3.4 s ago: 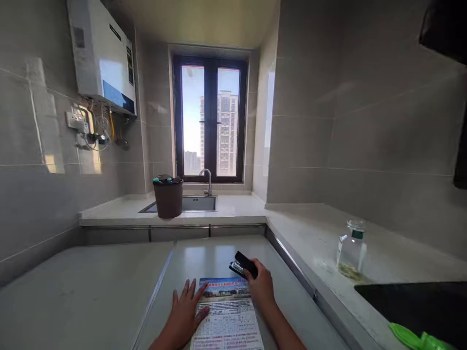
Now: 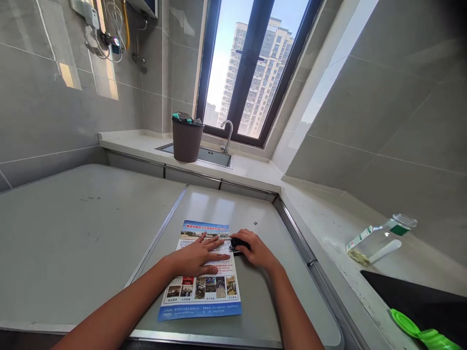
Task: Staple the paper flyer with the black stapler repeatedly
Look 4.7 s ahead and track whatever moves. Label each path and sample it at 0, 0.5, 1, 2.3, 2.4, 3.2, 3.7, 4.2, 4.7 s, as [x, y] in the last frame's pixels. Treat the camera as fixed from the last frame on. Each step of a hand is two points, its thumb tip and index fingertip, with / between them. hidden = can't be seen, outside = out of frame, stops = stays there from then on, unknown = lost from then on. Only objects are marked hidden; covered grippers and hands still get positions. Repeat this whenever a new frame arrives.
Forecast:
black stapler: [239, 244] [232, 244] [224, 247] [222, 248] [228, 244] [227, 228] [220, 241] [267, 247] [270, 248]
printed paper flyer: [203, 266] [203, 267] [207, 266] [207, 266] [207, 266] [208, 264] [221, 264] [264, 265] [272, 271]
left hand: [217, 272]/[230, 258] [217, 276]/[231, 263] [219, 283]/[233, 263] [220, 284]/[234, 262] [219, 283]/[233, 261] [198, 215]/[196, 231] [173, 205]/[169, 221] stops
right hand: [237, 246]/[230, 238] [235, 248]/[227, 240] [230, 252]/[225, 249] [234, 254]/[225, 242] [242, 255]/[232, 239] [227, 240]/[224, 230] [219, 254]/[217, 239] [254, 251]/[253, 240] [254, 252]/[254, 239]

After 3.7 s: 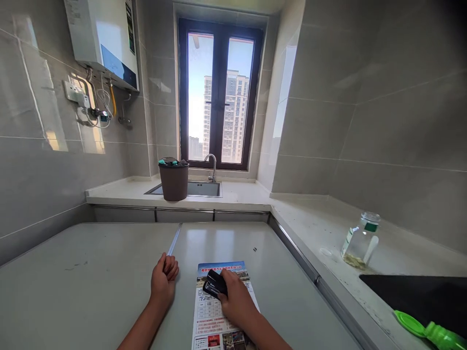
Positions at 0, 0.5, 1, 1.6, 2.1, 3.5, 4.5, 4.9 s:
black stapler: [215, 284] [255, 277] [256, 276] [258, 280] [184, 285] stops
printed paper flyer: [223, 309] [260, 297] [186, 306] stops
left hand: [169, 252]/[166, 272] [169, 253]/[167, 271] [169, 253]/[166, 270] [169, 252]/[168, 269] [170, 253]/[169, 269] [171, 253]/[165, 271] [158, 253]/[153, 270] [158, 253]/[153, 271]
right hand: [225, 297]/[219, 279] [260, 284]/[256, 271] [259, 284]/[257, 270] [260, 284]/[257, 270] [300, 258]/[299, 258] [241, 262]/[237, 253] [207, 259]/[205, 251] [272, 259]/[274, 268]

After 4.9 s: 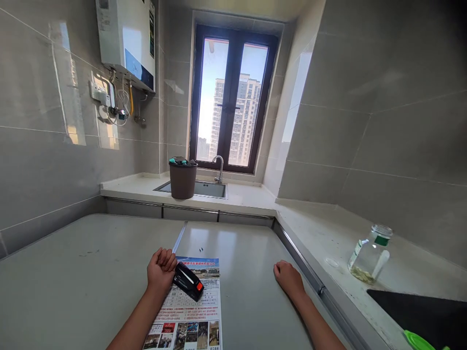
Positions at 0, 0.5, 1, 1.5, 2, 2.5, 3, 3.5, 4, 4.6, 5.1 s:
black stapler: [188, 281] [188, 281] [188, 281] [187, 280] [230, 278] [233, 282] [235, 283] [234, 283] [233, 284] [228, 280] [226, 284]
printed paper flyer: [188, 304] [188, 304] [188, 304] [188, 304] [233, 297] [238, 300] stops
left hand: [165, 247]/[160, 263] [165, 248]/[160, 262] [165, 248]/[160, 262] [167, 247]/[162, 262] [207, 276]/[197, 282] [210, 300]/[215, 283] [214, 294]/[219, 287] [214, 295]/[216, 286] [217, 290]/[219, 287] [214, 272]/[215, 270] [213, 273]/[218, 275]
right hand: [275, 264]/[276, 274] [278, 265]/[278, 275] [274, 263]/[274, 274] [193, 296]/[189, 276] [240, 293]/[231, 276] [243, 293]/[236, 276] [247, 274]/[243, 278] [249, 274]/[252, 290] [239, 293]/[236, 280] [244, 287]/[233, 278] [240, 300]/[229, 291]

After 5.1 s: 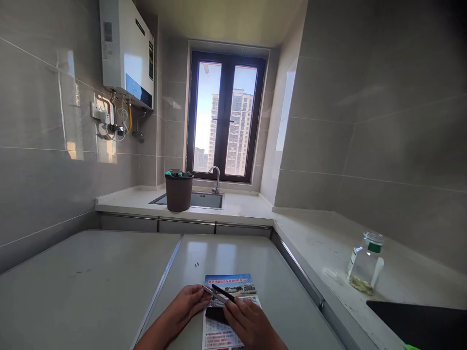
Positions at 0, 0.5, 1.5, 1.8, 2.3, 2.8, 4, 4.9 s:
black stapler: [220, 302] [235, 297] stops
left hand: [208, 290]/[214, 292] [202, 277]/[206, 279] [209, 297]/[209, 311] [191, 267]/[195, 278] [188, 268]/[192, 273] [194, 278]/[195, 279] [206, 287]/[209, 282] [213, 304]/[217, 311]
right hand: [236, 320]/[224, 310] [243, 302]/[240, 290] [209, 304]/[204, 303] [249, 263]/[246, 263] [268, 268]/[265, 270] [269, 284]/[267, 286] stops

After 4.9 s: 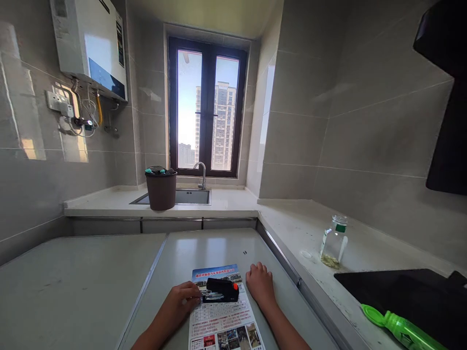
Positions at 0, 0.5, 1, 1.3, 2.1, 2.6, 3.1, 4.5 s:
black stapler: [221, 291] [221, 291] [218, 290] [217, 292] [219, 295] [219, 295] [218, 295] [214, 310]
left hand: [199, 297]/[204, 303] [196, 302]/[199, 301] [196, 295]/[200, 296] [196, 297]/[200, 298] [195, 300]/[199, 305] [196, 305]/[202, 307] [195, 300]/[201, 303] [210, 321]/[201, 309]
right hand: [253, 271]/[252, 273] [250, 269]/[249, 276] [220, 300]/[218, 281] [222, 301]/[216, 283] [223, 306]/[216, 287] [222, 307]/[215, 287] [222, 307]/[215, 287] [218, 323]/[211, 300]

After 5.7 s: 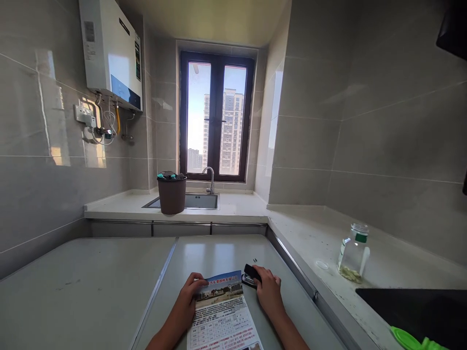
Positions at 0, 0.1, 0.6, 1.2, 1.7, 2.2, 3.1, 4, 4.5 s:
black stapler: [251, 276] [250, 276] [249, 286] [246, 292] [245, 294] [241, 295] [239, 294] [238, 292] [251, 284]
left hand: [197, 297]/[210, 287] [196, 295]/[209, 284] [197, 290]/[207, 277] [208, 309]/[213, 291] [205, 315]/[216, 297] [212, 320]/[220, 300] stops
right hand: [258, 281]/[249, 267] [257, 279]/[249, 267] [244, 283]/[244, 284] [240, 291]/[240, 290] [243, 281]/[245, 293] [235, 287]/[233, 291] [236, 285]/[234, 296] [234, 288]/[230, 289] [256, 290]/[252, 280]

